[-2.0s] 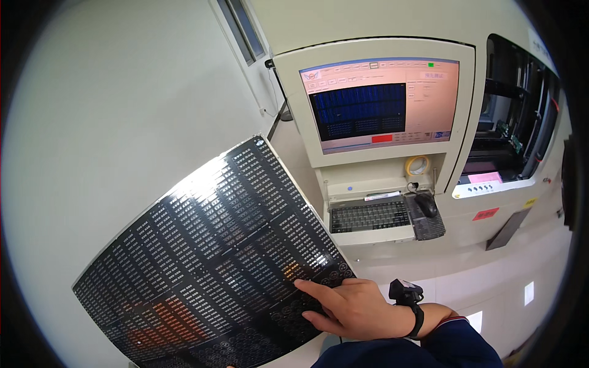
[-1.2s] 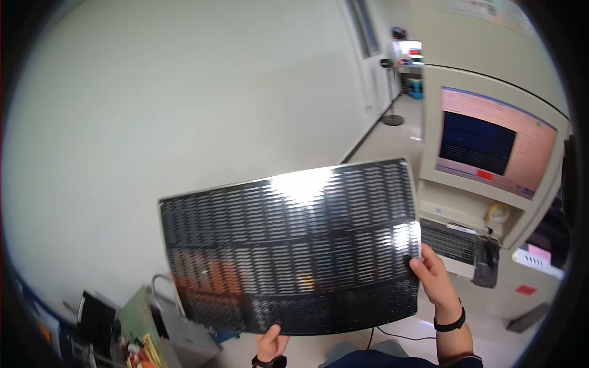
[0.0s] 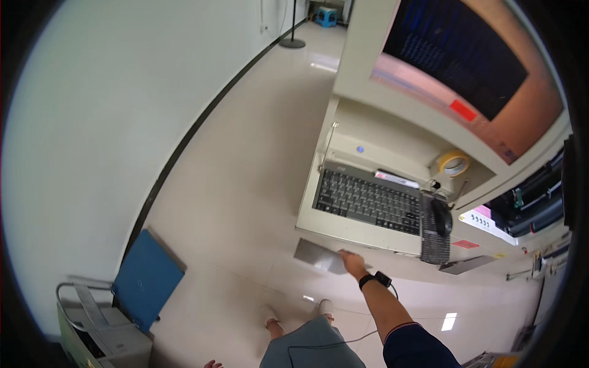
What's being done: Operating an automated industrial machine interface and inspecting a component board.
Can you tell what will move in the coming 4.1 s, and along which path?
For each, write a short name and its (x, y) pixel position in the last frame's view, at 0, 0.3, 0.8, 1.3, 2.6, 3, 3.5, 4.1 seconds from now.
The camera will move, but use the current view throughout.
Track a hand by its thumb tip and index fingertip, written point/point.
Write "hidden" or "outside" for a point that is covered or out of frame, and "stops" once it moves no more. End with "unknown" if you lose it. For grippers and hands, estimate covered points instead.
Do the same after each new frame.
black printed circuit board panel: (324, 257) (330, 250) (339, 240) (348, 231) stops
black printed circuit board panel: (467, 265) (467, 265) (467, 265) (467, 265) (479, 263) (478, 262) (474, 261) (480, 259)
left hand: (216, 365)/(214, 360) outside (261, 363)/(261, 361) (296, 286)/(293, 281) (435, 310)/(427, 308) (437, 326)/(429, 325) unknown
right hand: (345, 256)/(342, 254) (365, 235)/(365, 232) (358, 273)/(357, 268) (416, 329)/(416, 325) (481, 264)/(482, 260) stops

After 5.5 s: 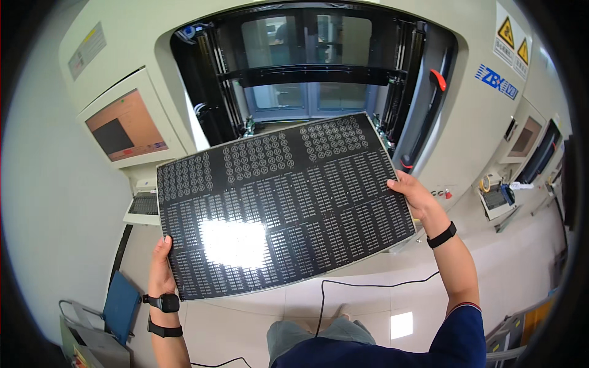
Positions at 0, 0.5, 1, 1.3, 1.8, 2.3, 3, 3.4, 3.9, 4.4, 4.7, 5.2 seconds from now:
black printed circuit board panel: (281, 209) (267, 217) (272, 208) (284, 205) (275, 205) (270, 213) (272, 199) (281, 228) (255, 164) (247, 164) (233, 155) (216, 168)
left hand: (170, 236)/(180, 233) (151, 252)/(163, 244) (151, 254)/(163, 243) (149, 247)/(161, 239) (152, 254)/(162, 246) (162, 262)/(175, 247) (171, 271)/(177, 262) (159, 260)/(161, 252) (129, 242)/(133, 242) (114, 256)/(125, 241) (136, 296)/(140, 268) (158, 303)/(148, 274)
right hand: (389, 180)/(379, 175) (394, 167)/(383, 159) (404, 164)/(392, 158) (407, 168)/(393, 166) (406, 166)/(396, 166) (403, 156)/(392, 156) (397, 182)/(394, 168) (400, 175)/(403, 165) (405, 146)/(399, 144) (386, 124)/(375, 134) (382, 119)/(372, 127) (385, 121)/(375, 127)

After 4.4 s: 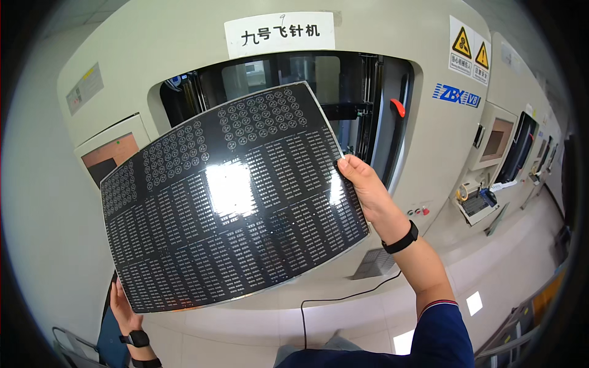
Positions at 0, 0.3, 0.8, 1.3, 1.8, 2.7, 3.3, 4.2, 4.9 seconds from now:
black printed circuit board panel: (230, 201) (219, 193) (206, 204) (199, 216) (209, 215) (178, 261) (176, 342) outside outside
left hand: (113, 282)/(124, 269) (135, 317)/(139, 292) (157, 321)/(148, 295) (163, 325)/(153, 302) (149, 319)/(142, 300) (172, 360)/(162, 344) outside outside outside
right hand: (342, 158)/(335, 167) (339, 154)/(331, 162) (346, 154)/(338, 161) (338, 160)/(331, 166) (333, 162)/(326, 170) (289, 199)/(287, 205) (227, 261)/(225, 264) (245, 327)/(248, 330) (202, 324)/(204, 329)

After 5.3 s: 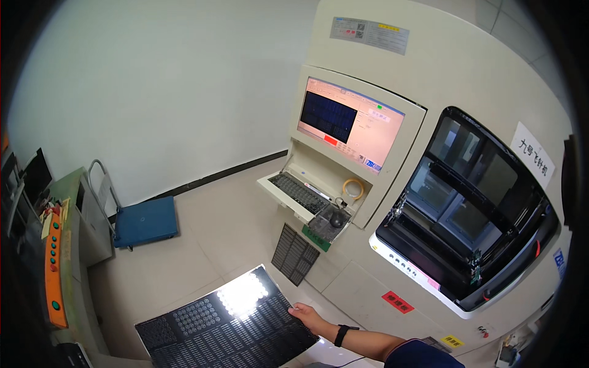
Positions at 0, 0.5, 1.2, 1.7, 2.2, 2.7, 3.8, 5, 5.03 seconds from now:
black printed circuit board panel: (294, 255) (294, 255) (294, 255) (294, 255) (295, 253) (294, 255) (229, 223) (298, 202) (297, 201)
black printed circuit board panel: (230, 329) (219, 344) (199, 320) (188, 306) (183, 319) (186, 322) (167, 301) (191, 274) (190, 275)
left hand: outside outside/(184, 361) (213, 338)/(212, 337) (183, 322)/(178, 328) (173, 334)/(173, 345) (179, 334)/(174, 344) (152, 311)/(150, 316) (164, 281)/(168, 290) (164, 281)/(168, 290)
right hand: (290, 309)/(288, 313) (244, 340)/(245, 338) (240, 318)/(232, 312) (303, 266)/(304, 258) (319, 261)/(322, 251) (315, 260)/(319, 252) (307, 219)/(302, 217) (378, 233)/(371, 231) (378, 231)/(371, 230)

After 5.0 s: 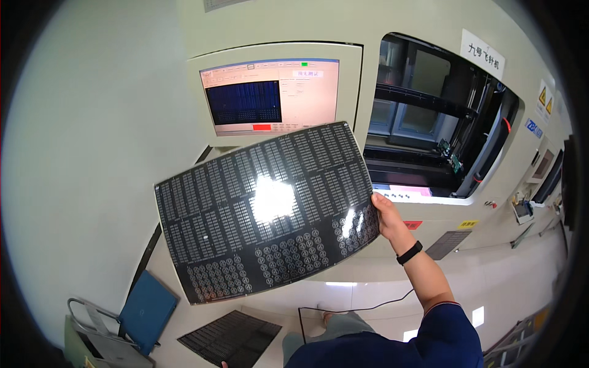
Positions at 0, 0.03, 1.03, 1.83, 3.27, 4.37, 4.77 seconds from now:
black printed circuit board panel: (270, 212) (269, 211) (253, 219) (262, 220) (265, 245) (294, 253) (291, 255)
black printed circuit board panel: (230, 339) (230, 340) (225, 345) hidden (232, 358) (234, 353) (231, 344)
left hand: (219, 364)/(228, 367) (219, 364)/(228, 367) outside (221, 367)/outside outside outside outside
right hand: (372, 196)/(363, 198) (372, 195)/(363, 197) (365, 197)/(355, 196) (367, 204)/(357, 201) (364, 208)/(355, 208) (319, 246)/(321, 244) (322, 245)/(323, 243)

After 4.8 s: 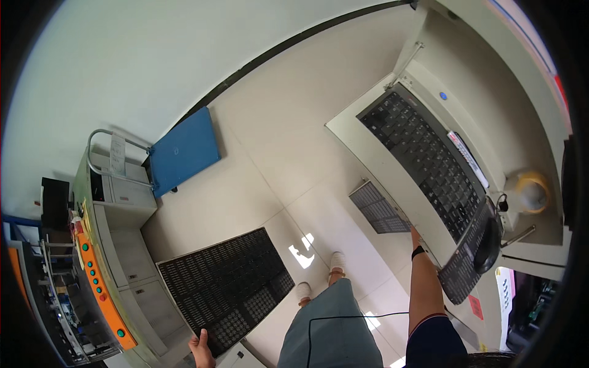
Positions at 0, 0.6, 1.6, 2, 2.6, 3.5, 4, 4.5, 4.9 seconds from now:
black printed circuit board panel: (380, 209) (399, 214) (399, 214) (399, 214) (399, 214) hidden hidden hidden hidden
black printed circuit board panel: (227, 289) (206, 301) outside outside (532, 308) (558, 245) (560, 240) (561, 231) (559, 229)
left hand: (205, 332)/(209, 331) (145, 339)/(148, 329) outside outside (514, 280)/(510, 283) (548, 198)/(545, 197) (550, 197)/(548, 197) (549, 187)/(546, 185) (547, 187)/(544, 186)
right hand: (414, 225)/(417, 223) (320, 278)/(320, 266) unknown

